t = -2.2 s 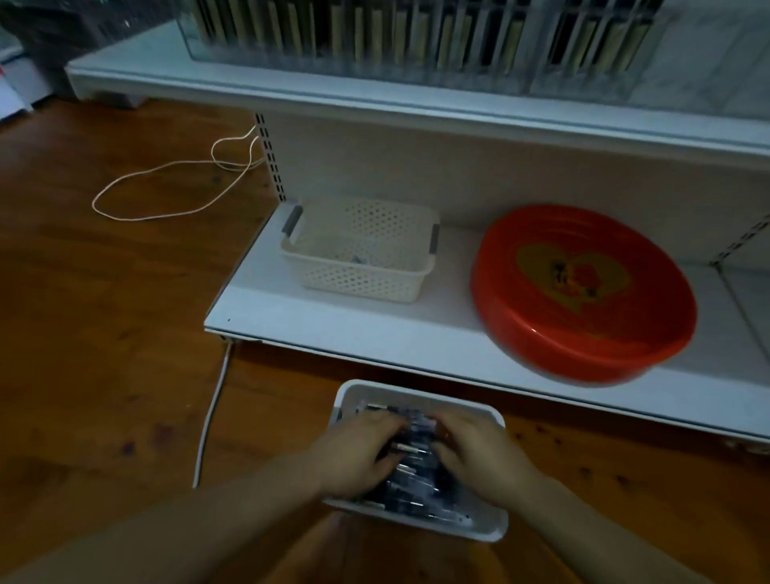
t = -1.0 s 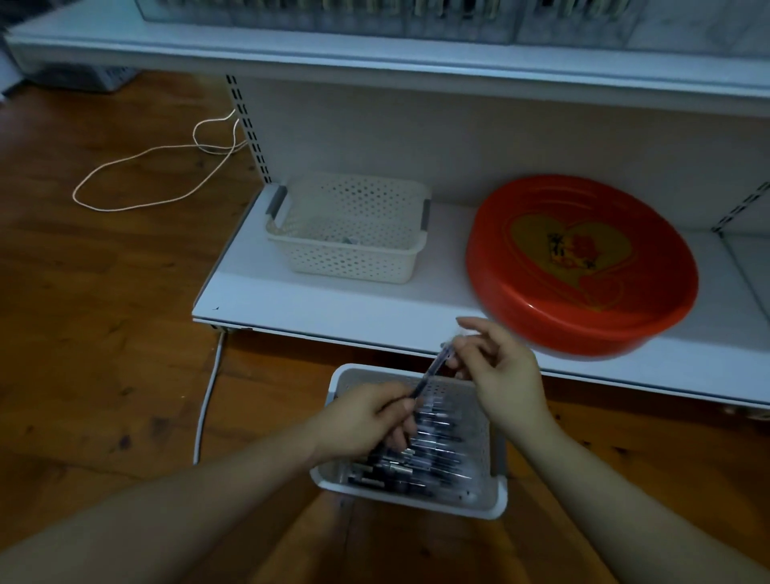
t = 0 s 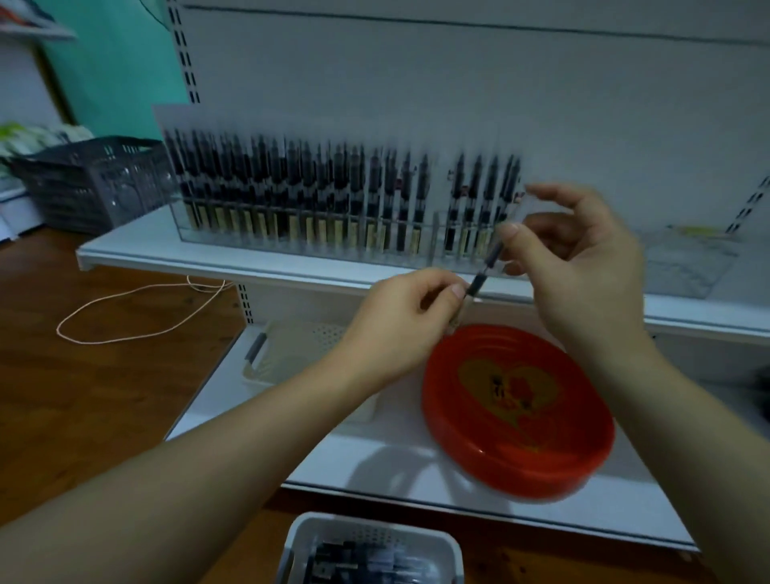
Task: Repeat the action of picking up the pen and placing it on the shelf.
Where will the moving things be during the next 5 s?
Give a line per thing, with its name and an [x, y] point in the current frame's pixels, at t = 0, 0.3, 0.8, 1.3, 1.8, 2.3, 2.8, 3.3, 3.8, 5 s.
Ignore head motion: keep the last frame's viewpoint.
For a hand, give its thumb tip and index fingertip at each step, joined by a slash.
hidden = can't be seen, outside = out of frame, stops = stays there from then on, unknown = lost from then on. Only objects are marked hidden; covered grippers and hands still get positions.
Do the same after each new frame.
black pen with clear cap: [487, 265] [521, 151] [469, 184] [464, 186] [462, 198] hidden hidden hidden hidden hidden
left hand: [455, 286]/[465, 298] [439, 242]/[445, 207] [423, 247]/[443, 198] [422, 255]/[444, 201] [438, 246]/[445, 211] [388, 464]/[388, 439] outside/[370, 563] outside/[357, 582] outside [408, 448]/[422, 444]
right hand: [509, 222]/[527, 188] [557, 108]/[589, 74] [473, 143]/[478, 109] [474, 161]/[469, 119] [481, 215]/[485, 156] [399, 467]/[391, 439] outside/[379, 576] outside outside [444, 373]/[453, 350]

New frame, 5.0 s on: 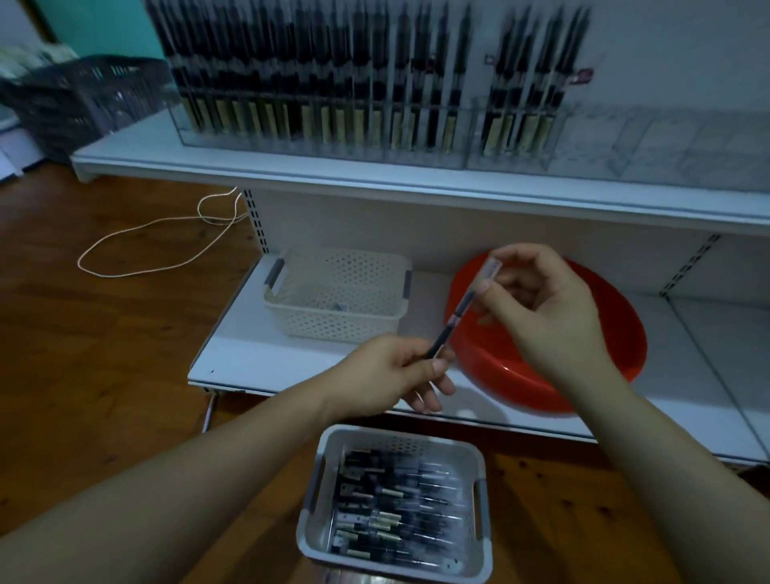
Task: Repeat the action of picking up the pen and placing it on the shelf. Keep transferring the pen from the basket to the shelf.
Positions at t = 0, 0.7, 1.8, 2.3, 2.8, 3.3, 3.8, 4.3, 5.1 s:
black pen with clear cap: [455, 320] outside [545, 57] hidden hidden hidden hidden hidden hidden
black pen with clear cap: hidden hidden hidden hidden hidden hidden [407, 455] [455, 370] [660, 46]
left hand: [438, 362]/[451, 359] [496, 133]/[496, 96] [464, 152]/[489, 92] [450, 283]/[451, 268] [392, 496]/[404, 463] [375, 502]/[384, 459] [370, 470]/[382, 465] [419, 414]/[428, 407] [530, 181]/[523, 156]
right hand: [479, 285]/[490, 258] outside [539, 61]/outside [465, 284]/[474, 247] [416, 494]/[407, 471] [421, 511]/[414, 491] [438, 431]/[432, 427] [474, 347]/[489, 324] [695, 1]/outside

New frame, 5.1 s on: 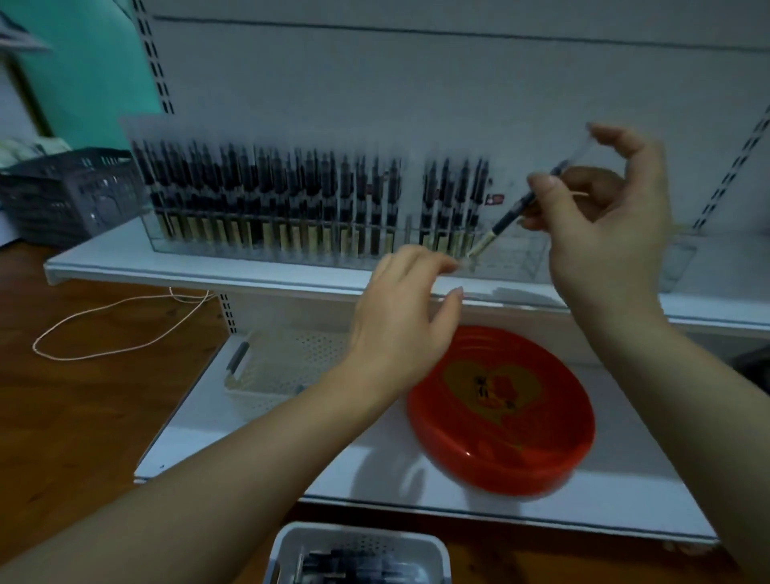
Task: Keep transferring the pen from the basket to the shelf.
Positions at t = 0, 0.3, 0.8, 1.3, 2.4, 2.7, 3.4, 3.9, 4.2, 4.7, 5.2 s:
black pen with clear cap: [529, 199] [511, 149] [469, 188] [459, 204] hidden hidden hidden hidden hidden hidden hidden
black pen with clear cap: hidden hidden hidden hidden hidden hidden outside [388, 489] [418, 421] [501, 242] [516, 157]
left hand: [453, 288]/[448, 267] [444, 279]/[438, 234] [424, 270]/[430, 232] [430, 272]/[433, 234] outside outside outside [371, 540]/[382, 518] [404, 467]/[411, 445] [442, 310]/[447, 290] [434, 273]/[431, 233]
right hand: [546, 172]/[592, 131] [527, 121]/[556, 72] [475, 162]/[476, 117] [489, 206]/[505, 150] outside outside [370, 568]/[362, 571] [416, 452]/[416, 444] [432, 398]/[442, 373] [519, 213]/[549, 178] [533, 124]/[553, 80]

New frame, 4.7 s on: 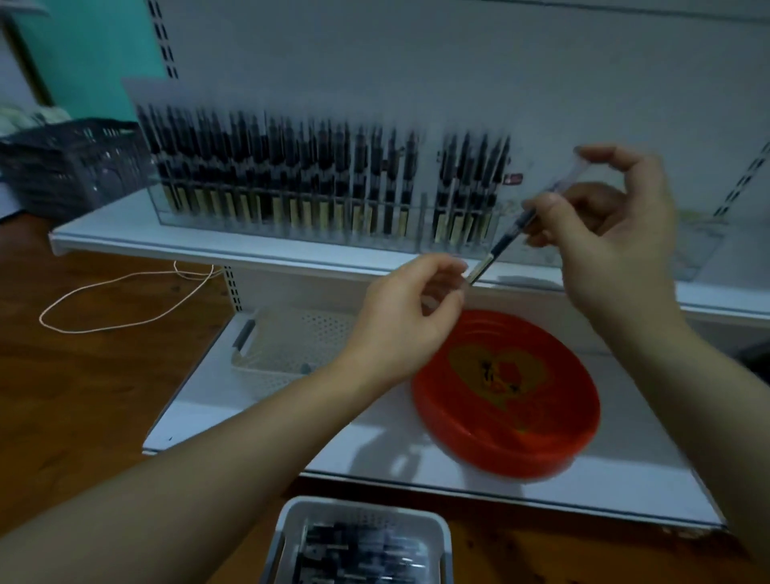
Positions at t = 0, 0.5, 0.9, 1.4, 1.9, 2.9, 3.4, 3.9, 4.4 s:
black pen with clear cap: [522, 223] [542, 132] [498, 178] [497, 190] hidden hidden hidden hidden hidden
black pen with clear cap: hidden hidden hidden hidden hidden [375, 557] [424, 440] [521, 293] [536, 140]
left hand: [456, 293]/[462, 272] [448, 254]/[447, 212] [445, 253]/[446, 207] [449, 272]/[449, 246] [359, 532]/[366, 503] [348, 543]/[353, 542] [385, 466]/[388, 462] [498, 334]/[500, 329] [489, 239]/[475, 212]
right hand: [543, 193]/[579, 155] [563, 97]/[588, 48] [502, 153]/[505, 109] [516, 222]/[530, 179] [385, 530]/[377, 510] [378, 558]/[372, 554] [450, 432]/[453, 413] [545, 264]/[581, 218] [594, 88]/[617, 45]

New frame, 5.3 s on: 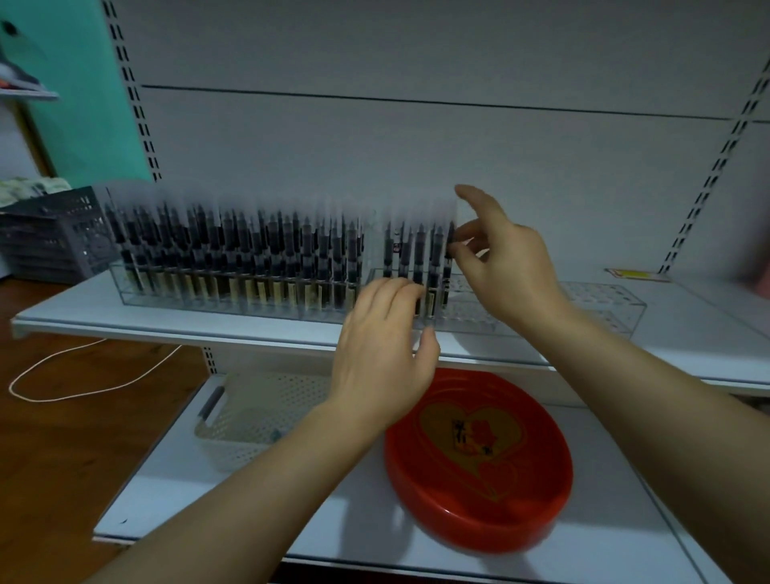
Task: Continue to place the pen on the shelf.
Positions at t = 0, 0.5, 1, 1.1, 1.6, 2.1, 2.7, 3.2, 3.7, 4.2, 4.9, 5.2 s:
black pen with clear cap: hidden hidden hidden hidden hidden hidden hidden hidden [479, 520] [569, 345] [490, 220] [472, 232]
left hand: [424, 326]/[417, 293] [346, 485]/[338, 456] outside outside outside outside outside outside/[405, 581] [442, 477]/[439, 491] [508, 379]/[499, 400] [456, 298]/[438, 285] [440, 309]/[439, 290]
right hand: [456, 242]/[456, 188] [409, 476]/[412, 444] outside outside outside outside outside outside [487, 531]/[476, 519] [585, 335]/[618, 282] [505, 194]/[522, 152] [472, 219]/[477, 176]

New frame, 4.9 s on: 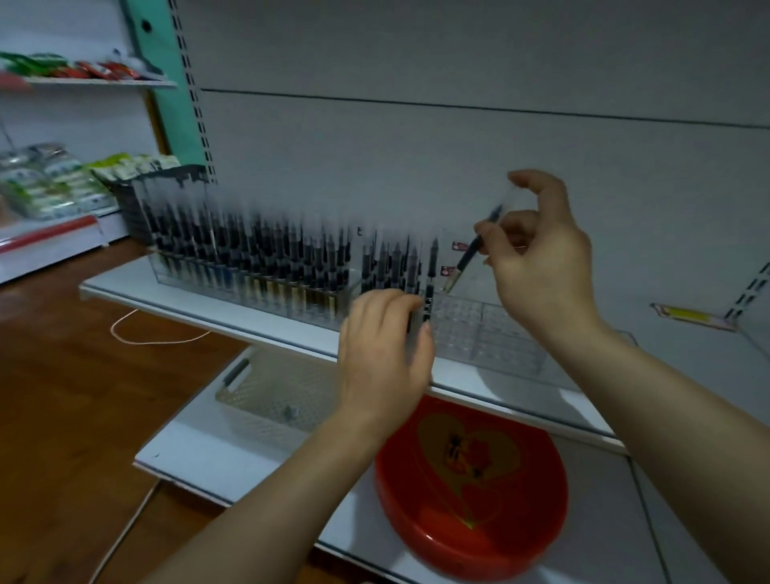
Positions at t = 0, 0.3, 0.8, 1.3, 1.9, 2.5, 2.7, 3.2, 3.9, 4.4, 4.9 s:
black pen with clear cap: [476, 243] [461, 253] [450, 272] [449, 279] stops
black pen with clear cap: hidden hidden hidden hidden hidden hidden hidden outside [490, 411] [494, 234] [465, 280]
left hand: [422, 322]/[414, 304] [411, 329]/[415, 309] [406, 338]/[417, 314] [427, 399]/[420, 406] outside outside outside outside [469, 472]/[459, 474] [436, 356]/[425, 313] [437, 342]/[425, 305]
right hand: [487, 219]/[512, 175] [455, 241]/[464, 196] [443, 265]/[450, 212] [456, 348]/[464, 311] outside outside outside outside [485, 411]/[505, 384] [495, 227]/[498, 219] [461, 279]/[464, 271]

